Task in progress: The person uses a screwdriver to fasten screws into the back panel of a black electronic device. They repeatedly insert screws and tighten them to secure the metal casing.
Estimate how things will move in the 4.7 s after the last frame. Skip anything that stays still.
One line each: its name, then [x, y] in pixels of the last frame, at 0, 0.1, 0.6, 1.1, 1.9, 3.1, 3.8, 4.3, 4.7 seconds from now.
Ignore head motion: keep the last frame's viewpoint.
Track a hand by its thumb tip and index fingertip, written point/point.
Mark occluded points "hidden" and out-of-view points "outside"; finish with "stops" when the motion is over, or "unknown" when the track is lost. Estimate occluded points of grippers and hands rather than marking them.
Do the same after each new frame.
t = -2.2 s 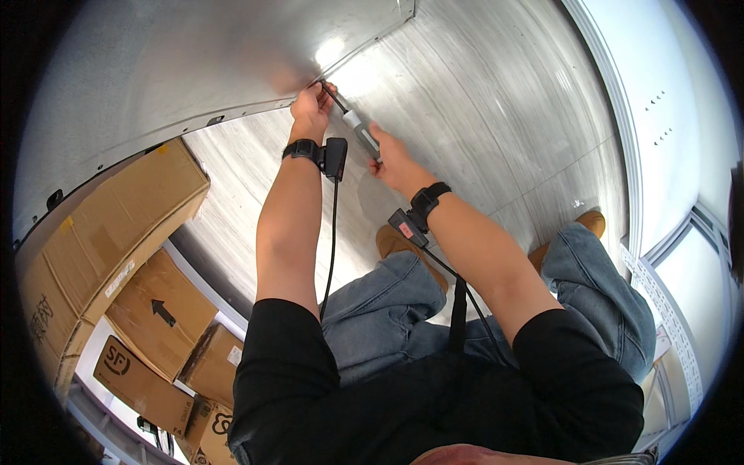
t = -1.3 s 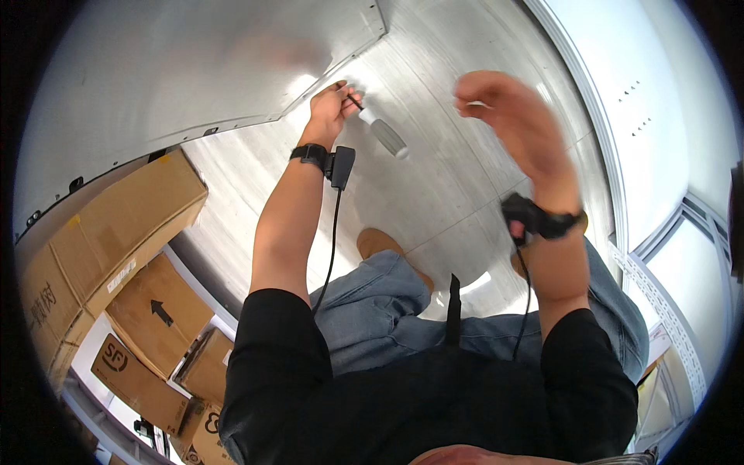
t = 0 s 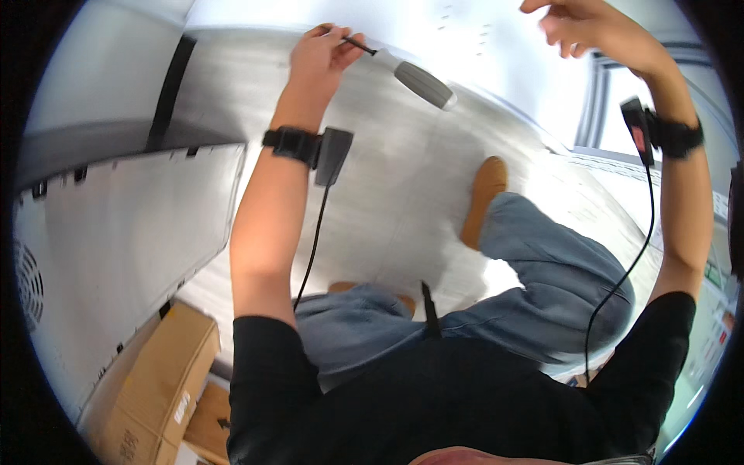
gray-handled screwdriver: [395, 66] [428, 32] [539, 31] [541, 54] [364, 91] [239, 186] [214, 211] [218, 213] [216, 225]
small metal screw: outside outside outside [391, 25] [262, 128] [125, 185] [109, 178] [112, 176] [92, 294]
left hand: [335, 29]/[337, 26] [358, 0]/[357, 1] [484, 14]/[473, 6] [477, 24]/[473, 24] [260, 128]/[268, 121] [128, 161]/[142, 148] [126, 161]/[133, 141] [125, 161]/[133, 141] [124, 171]/[135, 143]
right hand: [563, 4]/[546, 10] [545, 27]/outside [546, 50]/[545, 53] [549, 69]/[543, 71] [397, 87]/[399, 83] [287, 256]/[287, 199] [249, 281]/[258, 240] [247, 283]/[256, 243] [239, 274]/[244, 249]

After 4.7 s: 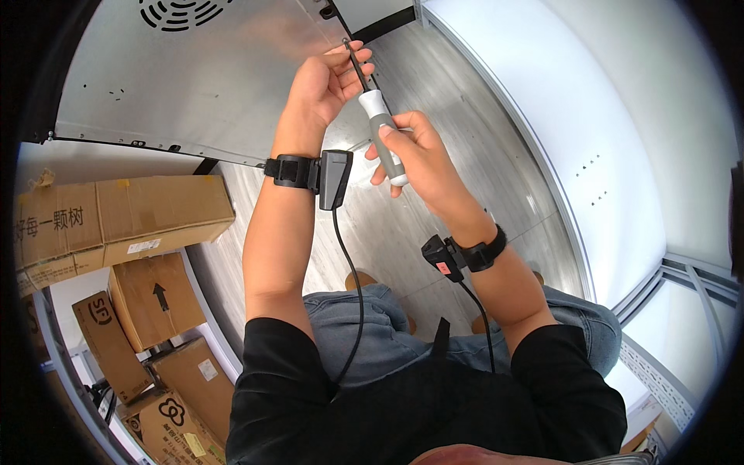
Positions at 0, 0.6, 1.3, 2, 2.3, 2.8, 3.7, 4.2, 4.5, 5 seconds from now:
gray-handled screwdriver: [375, 110] [380, 107] [377, 109] [376, 108] [381, 108] [393, 113] [569, 178] [556, 168] [466, 136] [329, 147]
small metal screw: [604, 192] [604, 192] [604, 192] [604, 192] [604, 192] [604, 192] [604, 192] [541, 134] [443, 74] [228, 139]
left hand: [343, 49]/[359, 44] [349, 48]/[365, 46] [350, 46]/[367, 44] [344, 46]/[362, 43] [343, 45]/[366, 41] [356, 49]/[380, 46] [550, 127]/[546, 115] [542, 108]/[540, 111] [414, 66]/[422, 71] [258, 115]/[267, 114]
right hand: [385, 127]/[385, 129] [387, 127]/[382, 130] [394, 124]/[383, 142] [397, 122]/[371, 139] [398, 123]/[387, 135] [412, 134]/[402, 140] [568, 192]/[562, 195] [556, 182]/[551, 185] [476, 157]/[478, 151] [349, 157]/[350, 148]

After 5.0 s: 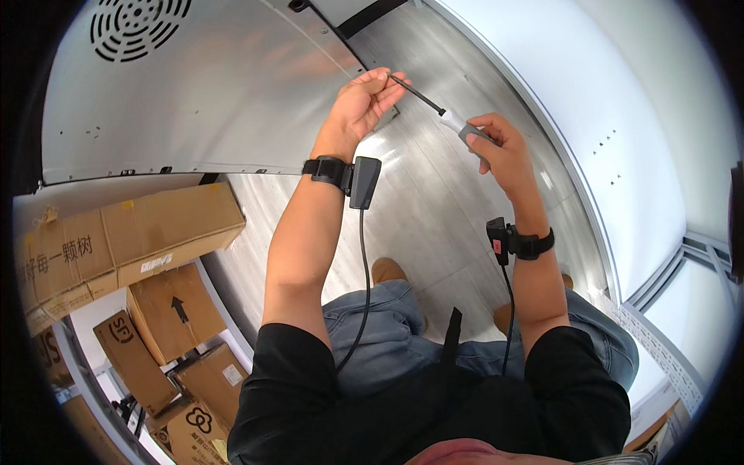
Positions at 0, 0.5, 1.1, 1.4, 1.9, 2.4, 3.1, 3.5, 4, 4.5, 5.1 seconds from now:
gray-handled screwdriver: [452, 121] [438, 124] [407, 126] [394, 127] [391, 126] [392, 127] [392, 129] [391, 126] [392, 124] [390, 124] [433, 123]
small metal screw: [388, 74] [388, 84] [366, 74] [363, 70] [362, 68] [361, 67] [361, 68] [360, 68] [362, 68] hidden hidden
left hand: [382, 70]/[392, 72] [371, 85]/[382, 86] [360, 81]/[371, 80] [357, 78]/[366, 77] [360, 77]/[365, 77] [358, 77]/[365, 77] [362, 84]/[367, 80] [362, 81]/[367, 79] [358, 80]/[372, 77] [356, 77]/[370, 76] [394, 77]/[403, 79]
right hand: [470, 136]/[471, 129] [455, 138]/[458, 131] [418, 143]/[424, 136] [400, 146]/[408, 142] [395, 145]/[404, 140] [395, 142]/[402, 141] [405, 140]/[402, 144] [405, 136]/[403, 145] [415, 132]/[396, 147] [408, 133]/[402, 148] [452, 138]/[443, 150]

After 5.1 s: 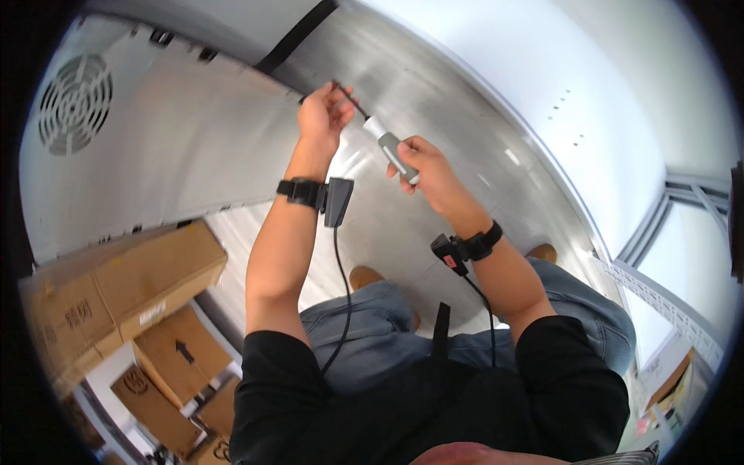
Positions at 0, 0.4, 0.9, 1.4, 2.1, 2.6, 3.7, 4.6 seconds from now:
gray-handled screwdriver: [377, 130] [541, 127] [587, 162] [544, 142] [359, 246] [249, 277] [235, 252] [234, 251]
small metal screw: [567, 91] [567, 91] [562, 83] [522, 66] [260, 217] [199, 240] [188, 211] [182, 217]
left hand: [327, 86]/[338, 86] [522, 63]/[521, 64] [561, 83]/[557, 78] [506, 59]/[508, 62] [247, 208]/[258, 205] [197, 237]/[205, 229] [200, 219]/[199, 204] [199, 214]/[200, 204]
right hand: [400, 143]/[393, 155] [550, 150]/[538, 141] [589, 186]/[582, 174] [557, 175]/[549, 155] [402, 255]/[382, 234] [266, 297]/[267, 275] [239, 274]/[241, 263] [239, 272]/[242, 261]

